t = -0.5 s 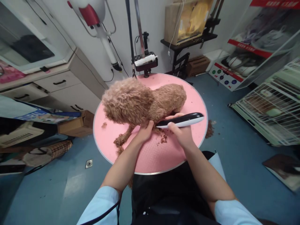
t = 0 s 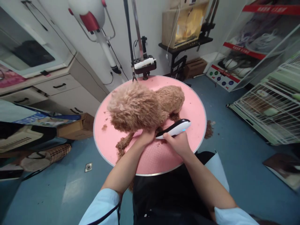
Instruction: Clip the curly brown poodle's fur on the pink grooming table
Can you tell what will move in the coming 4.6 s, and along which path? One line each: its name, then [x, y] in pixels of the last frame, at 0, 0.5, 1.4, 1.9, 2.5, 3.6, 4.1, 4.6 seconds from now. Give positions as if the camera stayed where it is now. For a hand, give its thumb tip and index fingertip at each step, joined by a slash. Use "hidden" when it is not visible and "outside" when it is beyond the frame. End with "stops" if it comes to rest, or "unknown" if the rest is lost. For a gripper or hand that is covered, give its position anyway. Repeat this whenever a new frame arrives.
black and white electric hair clipper: [174, 129] [187, 130] [177, 140] [152, 153] [206, 139] [184, 150] [175, 146] [177, 148]
curly brown poodle: [146, 108] [146, 107] [146, 106] [149, 107] [152, 108] [163, 108] [161, 108] [161, 108]
left hand: [155, 123]/[155, 121] [152, 117]/[151, 128] [150, 119]/[154, 123] unknown
right hand: [164, 129]/[168, 131] [176, 131]/[178, 127] [167, 141]/[171, 135] [156, 139]/[152, 145] [212, 132]/[201, 135] [177, 150]/[176, 155] [168, 150]/[172, 153] [168, 152]/[173, 154]

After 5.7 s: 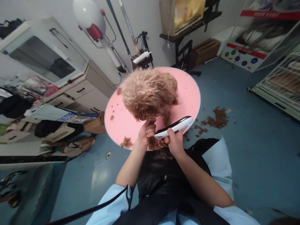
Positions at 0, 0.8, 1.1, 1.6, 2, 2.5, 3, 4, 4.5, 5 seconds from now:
black and white electric hair clipper: [174, 127] [176, 140] [181, 135] [181, 129] [181, 123] [175, 120] [169, 127] [175, 127] [172, 127] [183, 134]
curly brown poodle: [150, 96] [154, 92] [154, 91] [155, 92] [153, 94] [153, 94] [153, 93] stops
left hand: [149, 120]/[152, 120] [151, 128]/[152, 122] [155, 121]/[152, 120] [159, 124]/[156, 124] [157, 128]/[155, 125] [158, 129]/[158, 123] [156, 130]/[156, 132] [158, 127]/[155, 131] [157, 128]/[156, 130] [157, 129]/[156, 133]
right hand: [164, 129]/[168, 135] [167, 143]/[168, 140] [172, 135]/[174, 132] [170, 133]/[173, 127] [171, 126]/[172, 129] [163, 127]/[164, 130] [164, 134]/[162, 131] [165, 130]/[165, 130] [161, 131]/[162, 130] [174, 135]/[175, 132]

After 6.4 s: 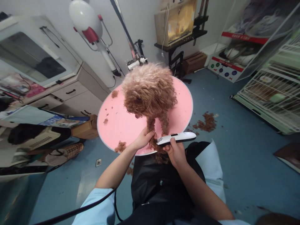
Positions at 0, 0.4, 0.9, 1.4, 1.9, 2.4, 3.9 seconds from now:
black and white electric hair clipper: [177, 138] [180, 141] [179, 140] [179, 139] [177, 140] [177, 140] [169, 138]
left hand: [156, 132]/[155, 137] [157, 132]/[157, 136] [156, 132]/[156, 134] [157, 131]/[156, 138] [156, 131]/[156, 137] [156, 131]/[155, 136] [150, 128]/[151, 128]

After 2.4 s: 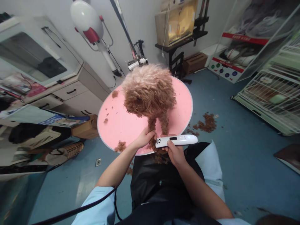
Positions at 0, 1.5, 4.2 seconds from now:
black and white electric hair clipper: [177, 141] [168, 138] [204, 127]
curly brown poodle: [149, 94] [146, 98] [135, 103]
left hand: [156, 132]/[155, 136] [150, 128]/[151, 128] [176, 99]/[178, 103]
right hand: [168, 140]/[169, 136] [161, 144]/[161, 136] [206, 125]/[197, 124]

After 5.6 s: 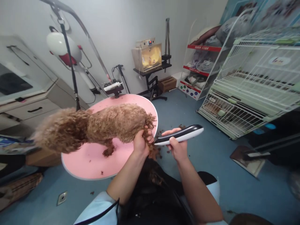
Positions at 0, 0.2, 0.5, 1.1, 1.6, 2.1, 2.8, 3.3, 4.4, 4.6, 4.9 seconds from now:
black and white electric hair clipper: [179, 135] [174, 140] [175, 146] [186, 154] [179, 162] [187, 147] [183, 156] [179, 150] [175, 164] [183, 155] [186, 153]
curly brown poodle: [100, 125] [100, 127] [99, 130] [102, 130] [108, 129] [101, 127] [96, 127] [95, 126] stops
right hand: [167, 138]/[169, 134] [161, 144]/[165, 138] [163, 150]/[166, 143] [175, 160]/[174, 148] [167, 162]/[169, 153] [177, 151]/[178, 142] [180, 157]/[176, 148] [177, 153]/[172, 144] [167, 166]/[170, 152] [170, 155]/[175, 145] [173, 154]/[176, 144]

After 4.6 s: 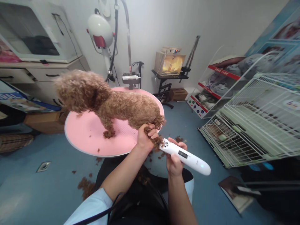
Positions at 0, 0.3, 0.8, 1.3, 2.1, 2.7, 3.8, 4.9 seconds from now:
black and white electric hair clipper: [185, 156] [189, 156] [175, 146] [180, 151] [175, 159] [184, 156] [173, 152] [177, 154]
curly brown poodle: [112, 104] [111, 105] [111, 105] [111, 104] [108, 101] [108, 101] [106, 101] [106, 100]
left hand: [150, 126]/[148, 125] [150, 125]/[148, 125] [151, 126]/[149, 125] [152, 127]/[149, 128] [142, 122]/[148, 127] [140, 128]/[148, 127] [144, 129]/[149, 129] [146, 128]/[151, 128]
right hand: [173, 153]/[179, 146] [176, 152]/[180, 145] [171, 146]/[170, 139] [170, 148]/[174, 143] [164, 161]/[169, 149] [171, 158]/[178, 150] [158, 152]/[164, 143] [164, 152]/[169, 147]

